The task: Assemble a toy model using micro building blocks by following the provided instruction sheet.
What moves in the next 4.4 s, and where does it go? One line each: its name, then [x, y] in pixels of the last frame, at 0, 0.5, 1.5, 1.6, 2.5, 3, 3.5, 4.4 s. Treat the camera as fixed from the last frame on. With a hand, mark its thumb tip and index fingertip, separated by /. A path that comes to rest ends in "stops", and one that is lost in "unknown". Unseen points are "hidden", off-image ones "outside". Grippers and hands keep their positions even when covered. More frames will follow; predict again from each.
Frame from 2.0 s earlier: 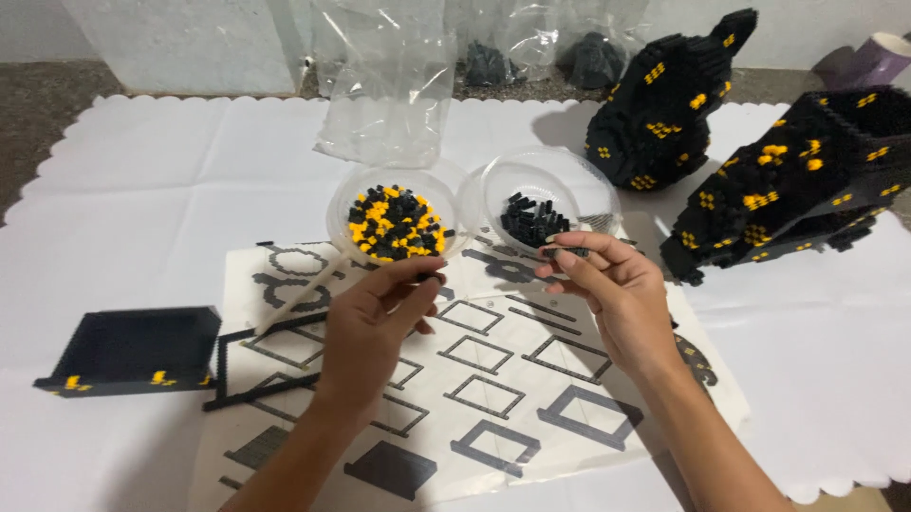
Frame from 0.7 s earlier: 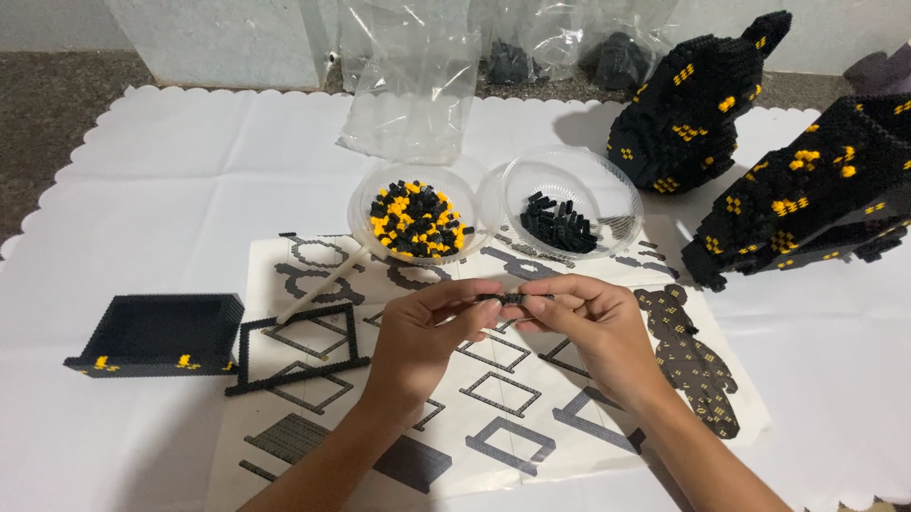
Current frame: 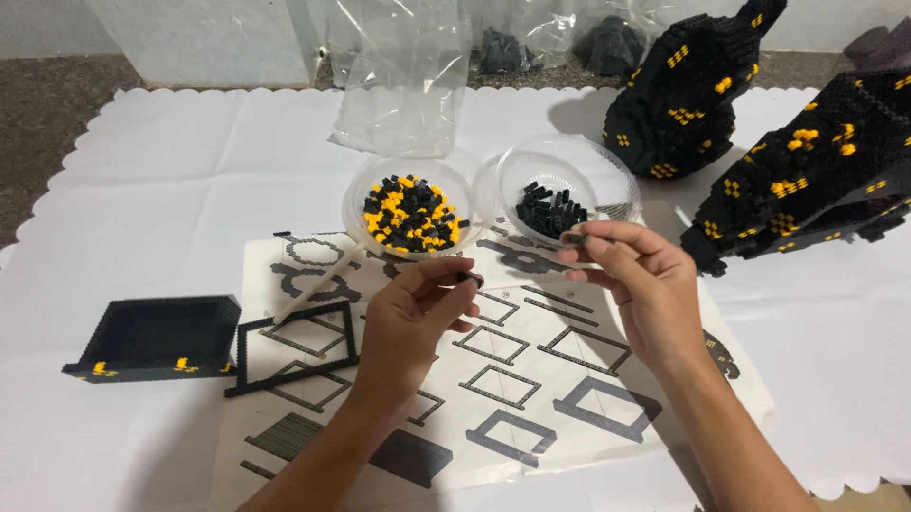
black micro-block strip: [581, 239] [530, 283] [517, 291] [518, 292] [552, 267] [518, 294] [517, 293] [512, 301]
small black micro block: [470, 277] [480, 287] [481, 291] [482, 292] [483, 293] [483, 295] [483, 295] hidden
left hand: [470, 290]/[470, 267] [484, 297]/[481, 282] [488, 300]/[485, 287] [487, 299]/[486, 288] [489, 301]/[484, 289] [490, 303]/[488, 291] [487, 302]/[486, 291] [497, 310]/[485, 296]
right hand: [590, 245]/[583, 227] [531, 294]/[524, 271] [521, 304]/[511, 279] [520, 304]/[510, 280] [559, 269]/[546, 252] [525, 299]/[515, 278] [522, 302]/[513, 280] [541, 314]/[537, 270]

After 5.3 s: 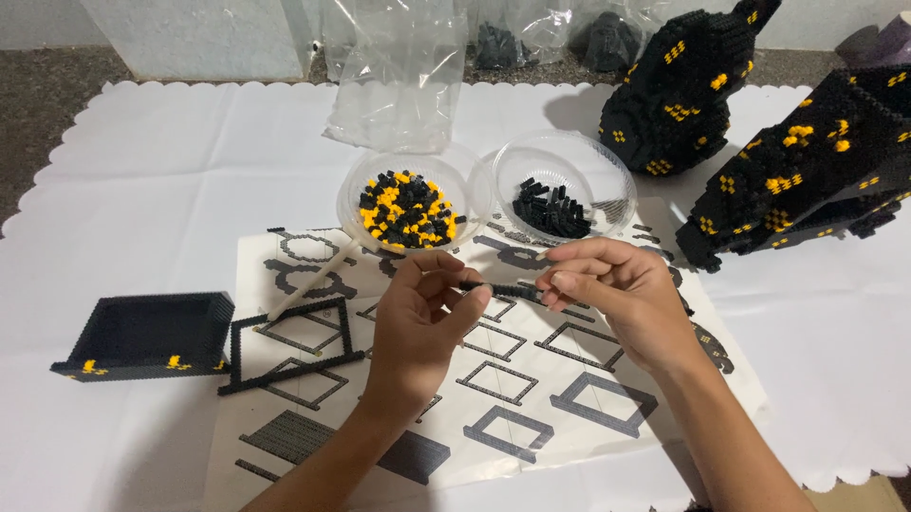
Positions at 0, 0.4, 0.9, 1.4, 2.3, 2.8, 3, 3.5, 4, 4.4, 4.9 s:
black micro-block strip: [503, 290] [502, 286] [508, 285] [476, 271] [469, 278] [469, 275] [469, 275] [489, 285] [495, 276] [518, 256] [541, 234]
small black micro block: hidden hidden hidden hidden hidden hidden [563, 179] [469, 284] [479, 275] [446, 256] [444, 258]
left hand: [483, 290]/[461, 269] [485, 290]/[467, 277] [499, 300]/[485, 274] [470, 281]/[466, 266] [455, 275]/[455, 265] [455, 275]/[456, 261] [458, 276]/[458, 262] [482, 289]/[473, 272] [483, 288]/[477, 262] [437, 258]/[448, 245] [431, 253]/[444, 247]
right hand: [558, 284]/[550, 256] [549, 295]/[543, 263] [549, 297]/[546, 264] [580, 249]/[574, 236] [592, 189]/[556, 190] [585, 194]/[552, 186] [568, 180]/[553, 180] [472, 295]/[471, 274] [486, 292]/[488, 266] [529, 253]/[525, 230] [567, 228]/[560, 209]

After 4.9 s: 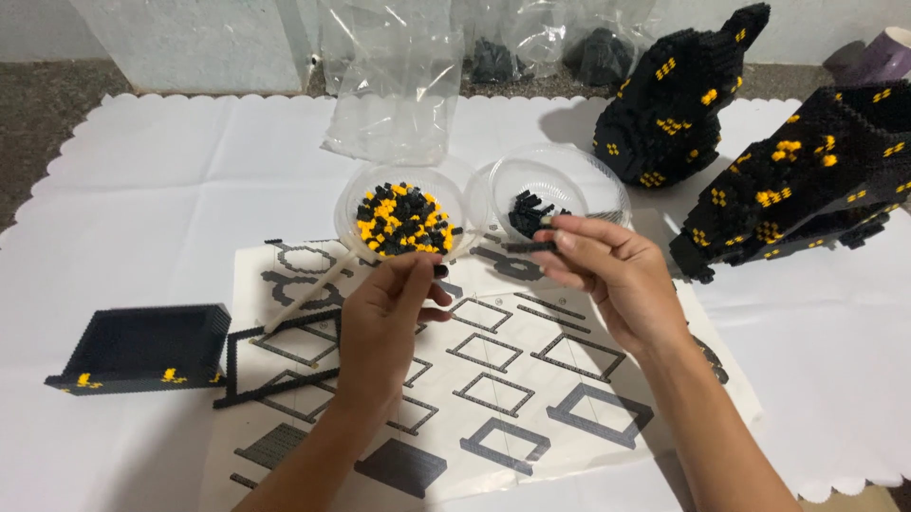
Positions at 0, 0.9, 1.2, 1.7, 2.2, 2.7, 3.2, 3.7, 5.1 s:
black micro-block strip: [535, 246] [503, 266] [488, 275] [502, 281] [597, 219] [568, 232] [513, 277] [511, 279] [523, 292]
small black micro block: [440, 270] [453, 276] [448, 279] [453, 283] [432, 272] [428, 265] [461, 283] [466, 285] hidden
left hand: [427, 265]/[440, 259] [459, 285]/[458, 268] [465, 290]/[457, 272] [466, 292]/[458, 279] [448, 283]/[441, 261] [439, 273]/[440, 249] [469, 292]/[467, 274] [471, 295]/[473, 277] [475, 304]/[475, 295]
right hand: [561, 239]/[554, 221] [532, 253]/[526, 237] [515, 270]/[512, 255] [499, 296]/[496, 264] [592, 223]/[589, 203] [571, 237]/[559, 223] [514, 279]/[504, 267] [511, 283]/[503, 269] [528, 296]/[506, 288]

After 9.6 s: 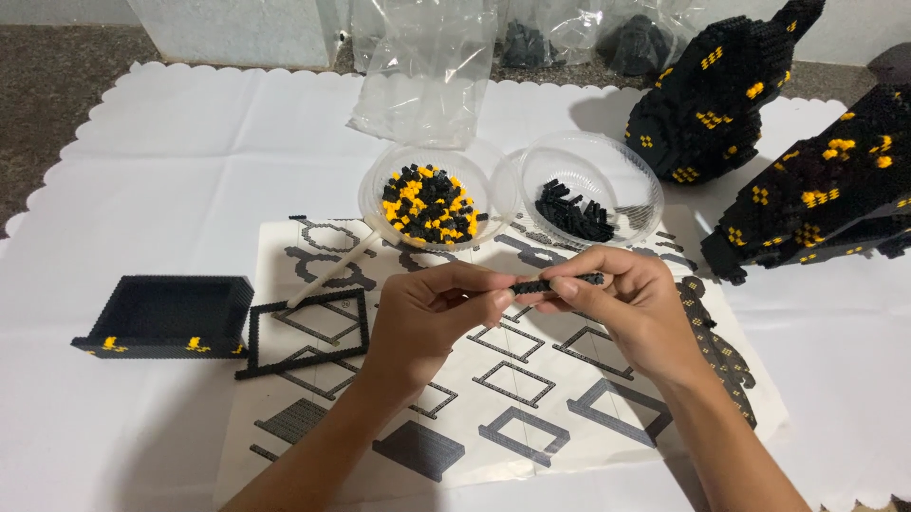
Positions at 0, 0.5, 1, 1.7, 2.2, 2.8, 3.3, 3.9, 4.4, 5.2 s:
black micro-block strip: [558, 283] [558, 287] [555, 285] [559, 282] [559, 292] [564, 293] [537, 281] [521, 281] [519, 281] [522, 273]
left hand: [502, 303]/[508, 288] [502, 297]/[506, 286] [506, 293]/[509, 281] [506, 289]/[509, 277] [507, 297]/[512, 287] [512, 302]/[523, 290] [509, 296]/[515, 273] [506, 294]/[503, 265] [503, 289]/[494, 263] [506, 287]/[494, 263]
right hand: [559, 285]/[544, 274] [552, 296]/[544, 275] [538, 296]/[541, 273] [545, 294]/[543, 274] [546, 306]/[547, 287] [547, 304]/[546, 289] [567, 277]/[544, 269] [568, 282]/[548, 271] [568, 283]/[553, 268] [576, 281]/[571, 254]

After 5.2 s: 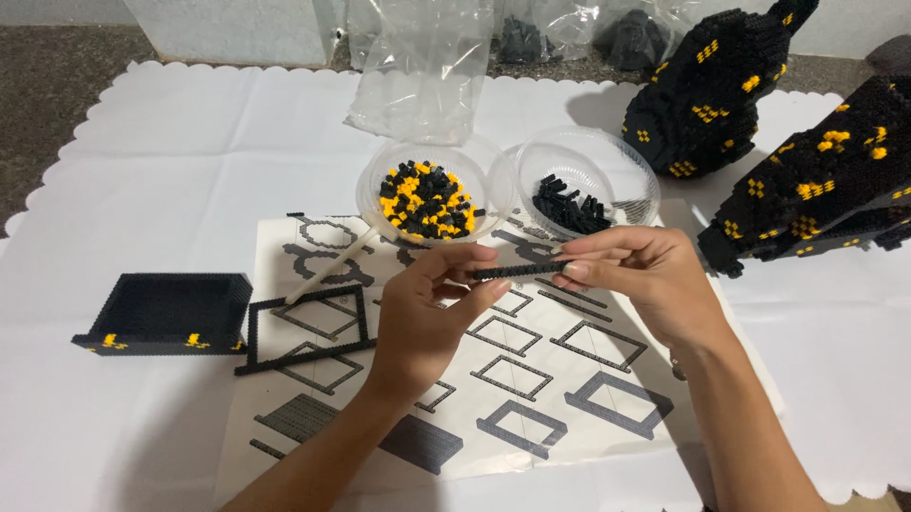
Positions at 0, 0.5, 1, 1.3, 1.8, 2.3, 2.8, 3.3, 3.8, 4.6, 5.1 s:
black micro-block strip: [518, 269] [523, 267] [530, 267] [544, 270] [550, 251] [547, 257] [553, 250] [553, 251] [570, 236] [570, 243] [556, 249]
left hand: [502, 282]/[490, 258] [493, 279]/[490, 259] [496, 281]/[496, 263] [501, 283]/[501, 262] [466, 263]/[436, 261] [435, 254]/[455, 217] [452, 267]/[474, 251] [437, 262]/[465, 245] [435, 258]/[453, 247] [410, 261]/[422, 261] [408, 312]/[414, 313]
right hand: [572, 276]/[568, 249] [579, 275]/[572, 253] [591, 272]/[575, 248] [552, 282]/[538, 260] [554, 255]/[544, 247] [549, 257]/[540, 251] [556, 252]/[545, 244] [555, 252]/[545, 247] [572, 236]/[562, 230] [568, 236]/[550, 237] [558, 243]/[545, 247]

